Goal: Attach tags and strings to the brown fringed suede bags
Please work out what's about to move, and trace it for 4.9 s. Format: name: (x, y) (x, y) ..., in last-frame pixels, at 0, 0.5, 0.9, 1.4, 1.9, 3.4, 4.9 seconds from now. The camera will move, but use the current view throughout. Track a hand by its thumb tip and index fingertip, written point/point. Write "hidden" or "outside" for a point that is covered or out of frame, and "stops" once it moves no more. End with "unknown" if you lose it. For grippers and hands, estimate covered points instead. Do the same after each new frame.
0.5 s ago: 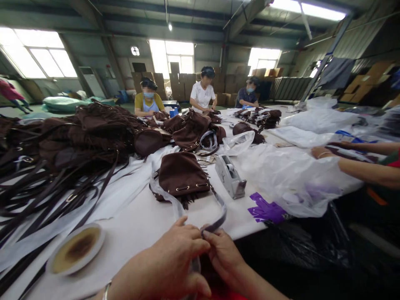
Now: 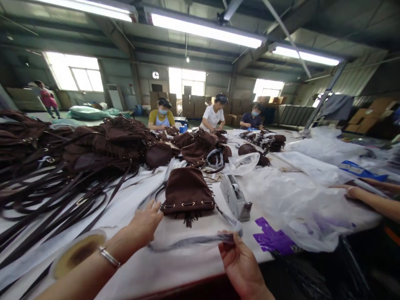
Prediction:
bag strap in clear plastic sleeve: (181, 243) (185, 257) (184, 235) (163, 250) (147, 261) (151, 255) (154, 254)
left hand: (151, 240)/(164, 222) (166, 232)/(166, 214) (150, 193)/(150, 185) (195, 271)/(197, 268) (174, 271)/(186, 253) (187, 252)/(192, 252) (194, 241)/(196, 233)
right hand: (231, 230)/(230, 230) (228, 232)/(226, 238) (213, 253)/(215, 246) (217, 241)/(211, 244) (218, 220)/(217, 220) (219, 223)/(216, 219) (219, 207)/(218, 210)

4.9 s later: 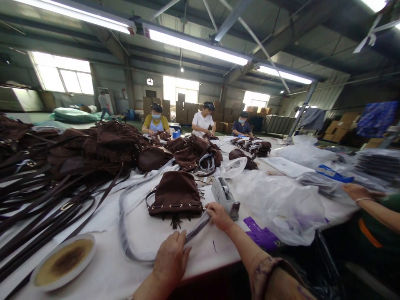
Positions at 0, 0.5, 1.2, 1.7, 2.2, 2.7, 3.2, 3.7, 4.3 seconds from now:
bag strap in clear plastic sleeve: (144, 260) (142, 266) (169, 288) (174, 289) (176, 287) (176, 280) (174, 275) (174, 268) (171, 270)
left hand: (185, 245)/(188, 236) (179, 255)/(183, 259) (196, 230)/(198, 236) (200, 222)/(204, 221) (195, 216)/(198, 217) (199, 212)/(198, 218) (196, 242)/(197, 236) (196, 228)/(198, 233) (195, 237)/(196, 241)
right hand: (209, 211)/(209, 214) (210, 222)/(209, 223) (207, 221)/(206, 223) (206, 220)/(204, 222) (204, 214)/(204, 216) (203, 210)/(202, 212) (202, 207)/(201, 209) (202, 208)/(202, 211) (200, 204)/(200, 206)

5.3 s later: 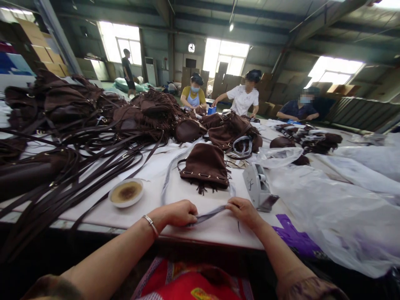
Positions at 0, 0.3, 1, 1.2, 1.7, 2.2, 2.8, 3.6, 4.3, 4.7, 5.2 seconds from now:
bag strap in clear plastic sleeve: (201, 218) (205, 210) (199, 216) (199, 216) (202, 206) (197, 216) (201, 205) (190, 217) (187, 229) (190, 223) (195, 219)
left hand: (194, 222)/(195, 225) (195, 210)/(198, 213) (183, 220)/(188, 216) (184, 224)/(186, 219) (185, 204)/(185, 207) (178, 213)/(176, 212) (163, 186)/(169, 186) (183, 214)/(185, 213) (168, 181)/(165, 180) (164, 175)/(162, 176) (193, 206)/(189, 207)
right hand: (227, 205)/(228, 210) (229, 205)/(227, 199) (219, 212)/(221, 218) (222, 208)/(223, 211) (224, 213)/(222, 210) (213, 221)/(214, 227) (225, 220)/(226, 226) (194, 214)/(195, 219) (199, 228)/(199, 236) (200, 228)/(203, 237) (198, 219)/(200, 225)

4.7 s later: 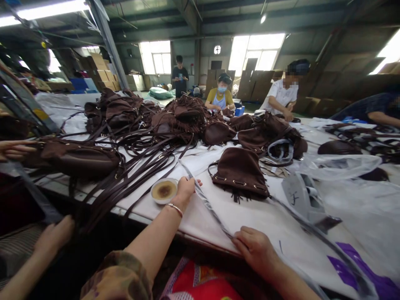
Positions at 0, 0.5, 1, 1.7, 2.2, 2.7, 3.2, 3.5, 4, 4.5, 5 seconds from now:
bag strap in clear plastic sleeve: (224, 229) (230, 225) (227, 226) (220, 235) (204, 190) (210, 193) (212, 249) (209, 252) (215, 267) stops
left hand: (196, 177)/(194, 177) (227, 212)/(223, 212) (224, 216)/(221, 210) (188, 172)/(189, 172) (199, 173)/(200, 173) (207, 187)/(209, 187) (212, 212)/(216, 211) (199, 215)/(201, 217) (223, 204)/(222, 209) (219, 202)/(217, 205) (219, 202)/(218, 206)
right hand: (236, 237)/(239, 247) (234, 227)/(235, 233) (231, 229)/(229, 234) (231, 241)/(231, 248) (211, 211)/(204, 190) (210, 206)/(203, 191) (234, 197)/(233, 199) (253, 189)/(256, 193) (232, 205)/(231, 213) (233, 218)/(234, 222) (232, 209)/(233, 212)

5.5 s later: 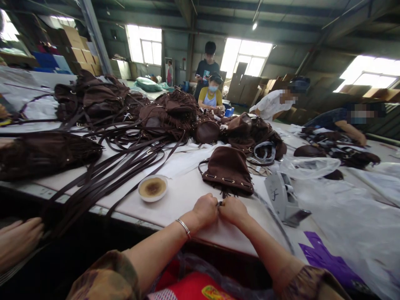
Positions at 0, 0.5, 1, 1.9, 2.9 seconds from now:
bag strap in clear plastic sleeve: (203, 263) (207, 269) (210, 268) (214, 272) (217, 275)
left hand: (217, 207)/(215, 209) (223, 211)/(219, 209) (224, 210)/(223, 208) unknown

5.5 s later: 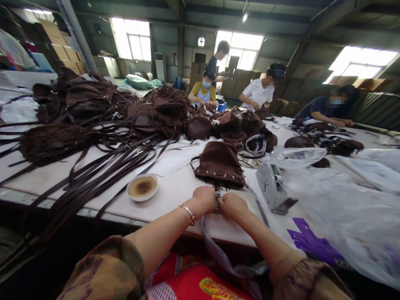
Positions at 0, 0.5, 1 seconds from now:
bag strap in clear plastic sleeve: (220, 257) (217, 248) (218, 239)

